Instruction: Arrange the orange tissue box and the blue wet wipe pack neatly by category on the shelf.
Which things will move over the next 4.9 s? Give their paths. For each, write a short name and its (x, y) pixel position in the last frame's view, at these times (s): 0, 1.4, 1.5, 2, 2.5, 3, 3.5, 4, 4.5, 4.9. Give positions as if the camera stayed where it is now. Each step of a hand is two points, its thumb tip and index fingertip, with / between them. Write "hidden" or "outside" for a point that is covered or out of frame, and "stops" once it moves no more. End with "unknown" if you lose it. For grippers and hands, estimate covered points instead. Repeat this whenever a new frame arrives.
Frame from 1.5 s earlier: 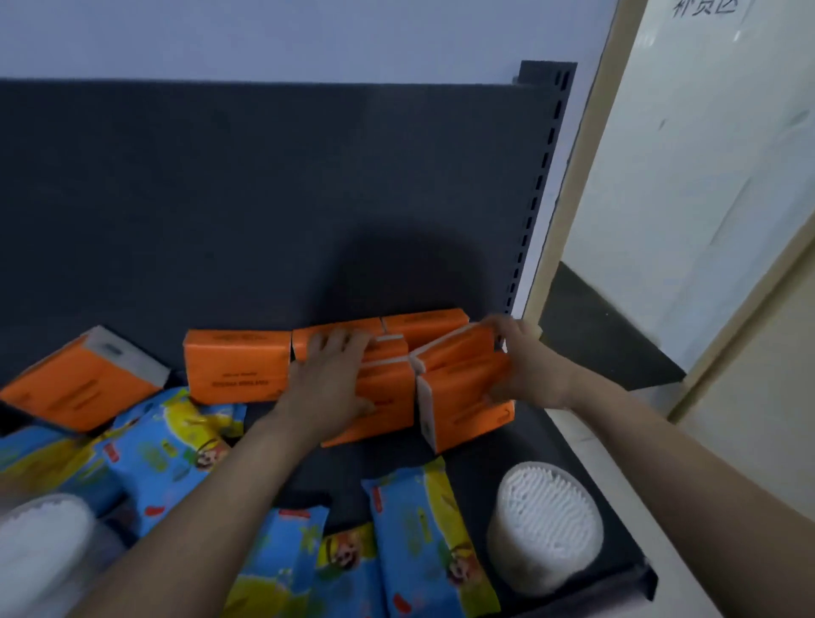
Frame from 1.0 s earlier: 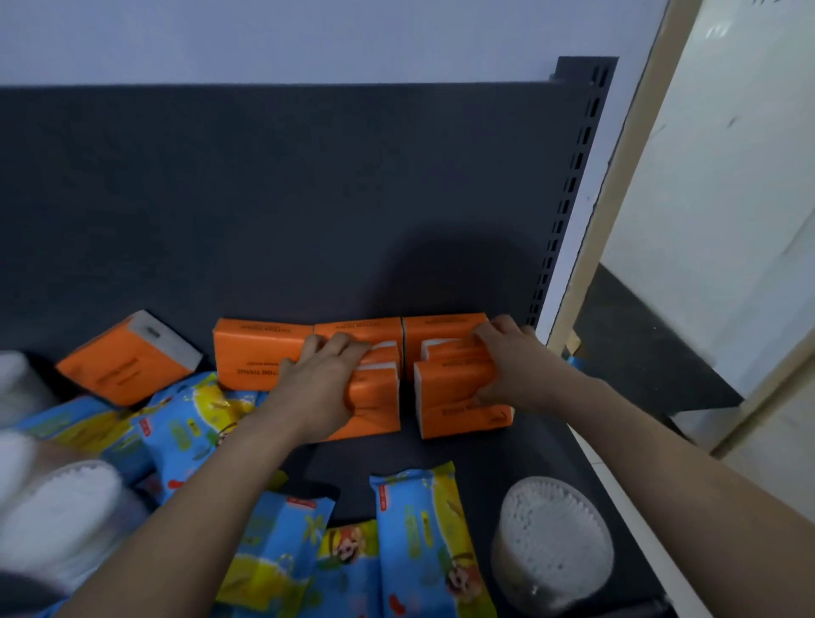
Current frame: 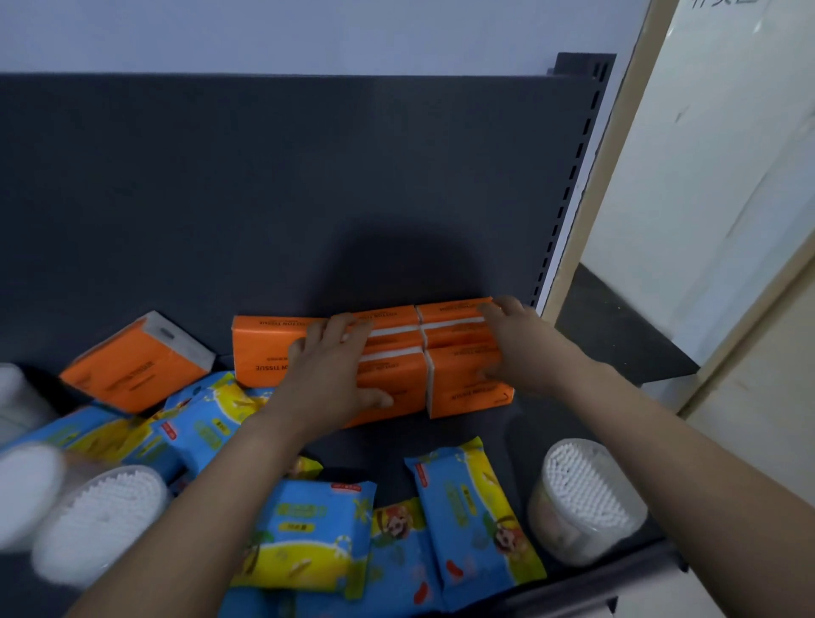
blue wet wipe pack: (306, 536) (179, 446) (98, 469) outside hidden outside outside outside outside outside
blue wet wipe pack: (474, 522) (351, 406) (277, 408) outside outside outside outside outside outside outside
left hand: (394, 390)/(376, 310) (147, 459)/(125, 456) (20, 491)/outside unknown
right hand: (480, 367)/(475, 300) (331, 379)/(333, 356) (274, 381)/(276, 352) outside outside outside outside outside outside outside

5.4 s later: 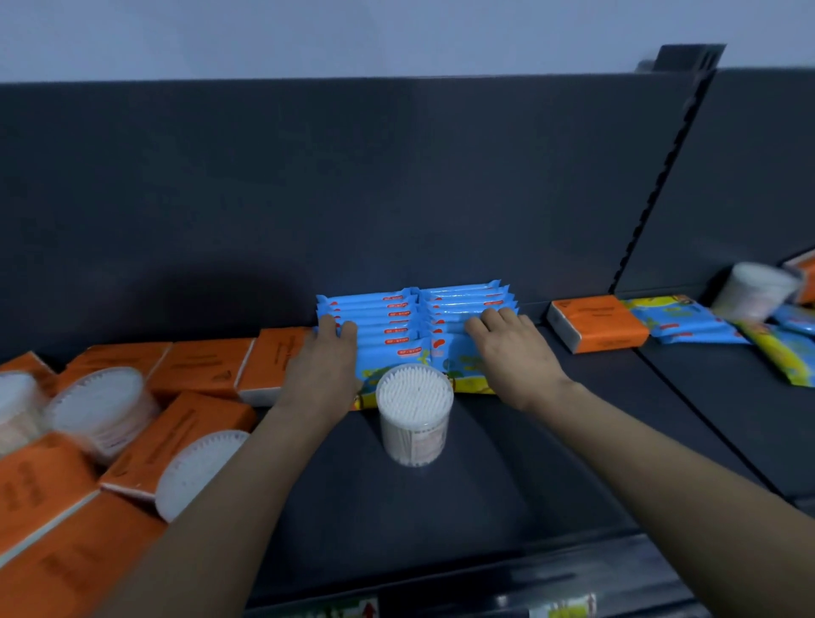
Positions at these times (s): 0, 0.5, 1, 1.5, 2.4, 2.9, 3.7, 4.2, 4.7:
blue wet wipe pack: (675, 315) (675, 315) (675, 315) (687, 315) (750, 321) (759, 374) (361, 358) (347, 381) (378, 384)
blue wet wipe pack: (783, 350) (783, 350) (789, 352) (795, 355) outside (779, 342) (505, 330) (488, 354) (479, 373)
left hand: (358, 373)/(348, 330) (456, 308)/(460, 292) (727, 322)/(726, 310) (689, 328)/(662, 302) (712, 311)/(749, 300) (761, 361)/(769, 348) (358, 388)/(348, 347) (340, 394)/(349, 366) (366, 383)/(362, 353)
right hand: (508, 380)/(485, 345) (541, 331)/(534, 312) (785, 338)/(771, 309) (788, 350)/outside outside (804, 342)/(796, 328) (527, 341)/(524, 321) (499, 345)/(472, 328) (487, 343)/(473, 335)

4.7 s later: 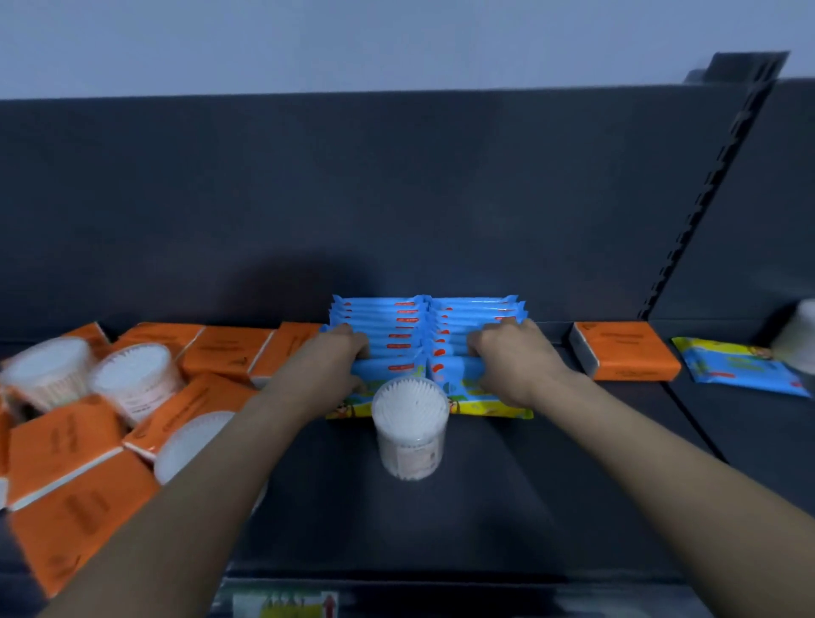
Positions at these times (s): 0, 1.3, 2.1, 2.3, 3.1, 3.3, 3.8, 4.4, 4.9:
blue wet wipe pack: outside outside outside outside outside outside outside outside (539, 518)
blue wet wipe pack: outside outside outside outside outside outside outside outside (675, 438)
left hand: (362, 383)/(363, 354) (375, 341)/(382, 325) outside outside outside outside outside outside (519, 525)/(518, 519)
right hand: (487, 357)/(475, 348) (498, 363)/(492, 341) outside outside outside outside outside outside (660, 413)/(653, 400)

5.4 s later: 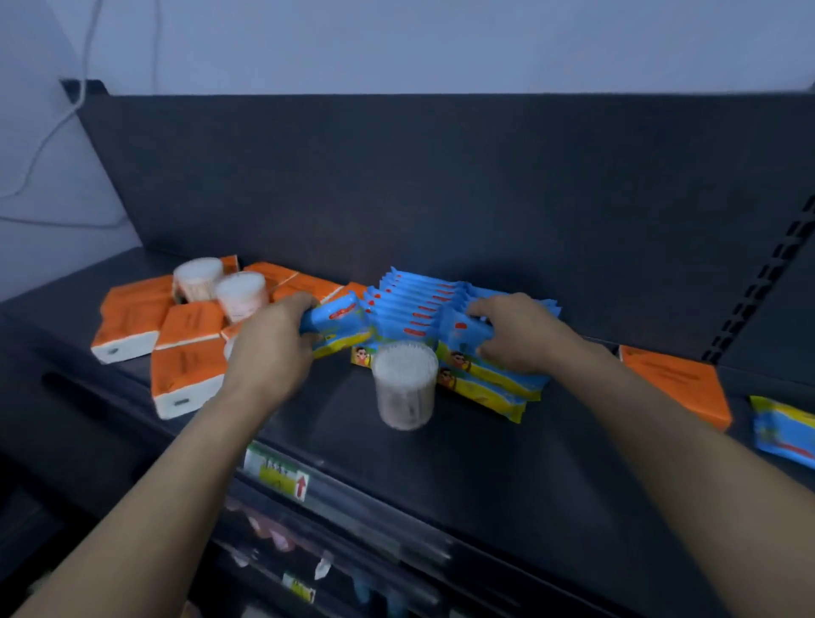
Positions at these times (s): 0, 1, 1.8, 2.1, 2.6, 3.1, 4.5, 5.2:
blue wet wipe pack: (336, 325) (385, 349) (393, 352) (391, 353) (387, 346) stops
blue wet wipe pack: (490, 356) (470, 373) stops
blue wet wipe pack: (786, 431) (786, 431) (786, 431) (786, 431) (786, 431) (786, 431) outside outside
left hand: (313, 336)/(315, 320) (388, 343)/(401, 304) (375, 352)/(393, 300) (373, 351)/(391, 301) (384, 309)/(402, 288) (598, 373)/(614, 363) outside outside
right hand: (483, 342)/(464, 322) (464, 364)/(461, 339) (467, 366)/(474, 322) (465, 363)/(469, 325) (493, 350)/(495, 317) (709, 426)/(715, 392) outside outside

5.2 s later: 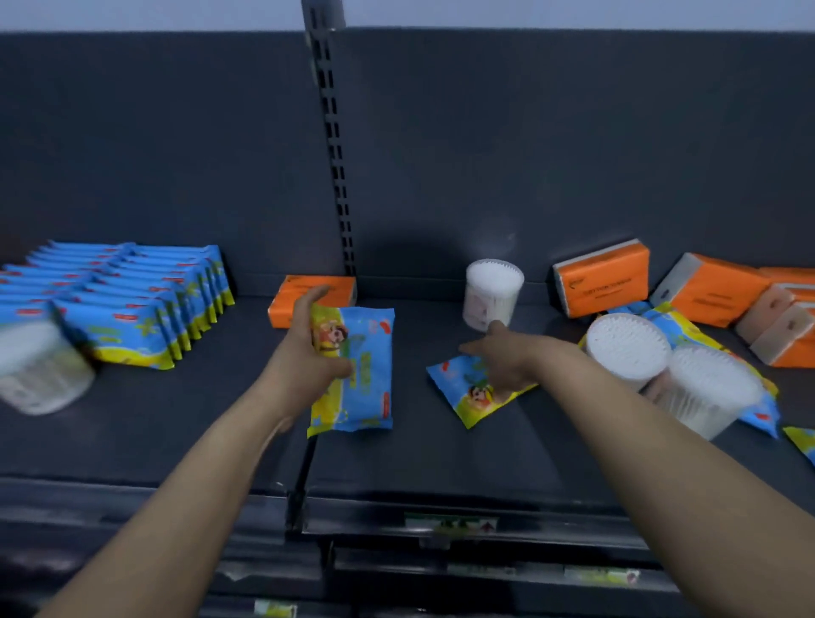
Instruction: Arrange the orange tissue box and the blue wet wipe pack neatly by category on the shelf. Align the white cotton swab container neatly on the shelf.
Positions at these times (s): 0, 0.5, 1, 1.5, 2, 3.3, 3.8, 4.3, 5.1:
blue wet wipe pack: (353, 370) (221, 362) outside outside (3, 346) (21, 337) outside stops
blue wet wipe pack: (479, 385) (370, 353) (80, 296) (78, 305) (103, 341) (121, 342) (128, 340) stops
white cotton swab container: (38, 367) (38, 367) (38, 367) (38, 367) (38, 367) (38, 367) (38, 367) (37, 379) (72, 385)
left hand: (354, 366)/(337, 285) (196, 351)/(162, 334) outside outside outside outside outside outside outside
right hand: (493, 390)/(459, 342) (365, 349)/(368, 334) (87, 291)/(86, 276) (59, 296)/(59, 282) (86, 327)/(85, 308) (103, 337)/(103, 283) outside outside outside/(15, 327)

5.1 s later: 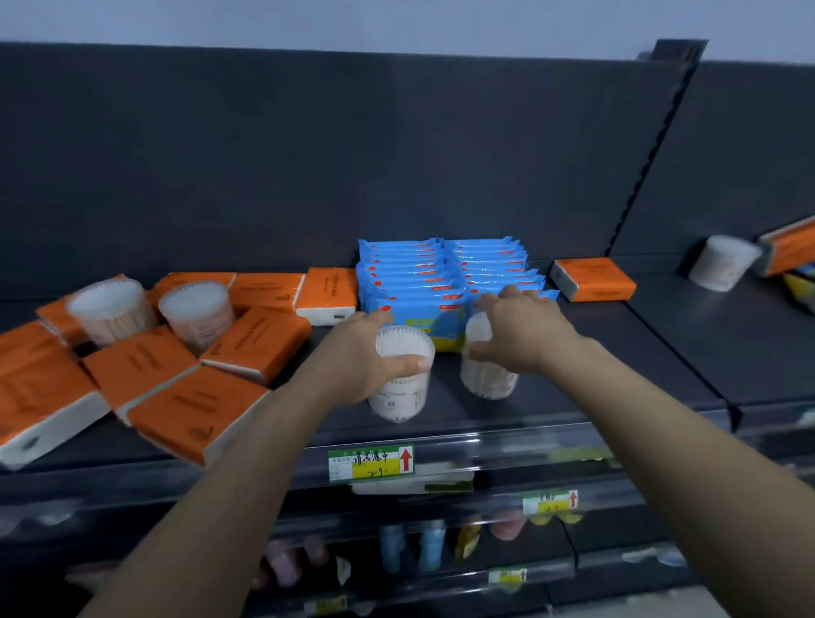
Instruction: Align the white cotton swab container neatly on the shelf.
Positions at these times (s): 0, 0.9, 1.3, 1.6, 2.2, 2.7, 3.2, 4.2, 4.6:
orange tissue pack: (200, 413) (220, 415) (170, 381) (126, 301) (527, 246) outside outside outside outside
orange tissue pack: (257, 343) (261, 345) (277, 346) (263, 284) (642, 275) outside outside outside outside
left hand: (425, 357)/(393, 307) (210, 402)/(168, 400) (161, 382)/(129, 373) (108, 299)/(52, 266) (520, 248)/(487, 237) outside outside outside outside
right hand: (465, 346)/(481, 304) (278, 347)/(232, 317) (277, 357)/(244, 316) (253, 287)/(257, 254) (652, 261)/(646, 261) outside outside outside outside

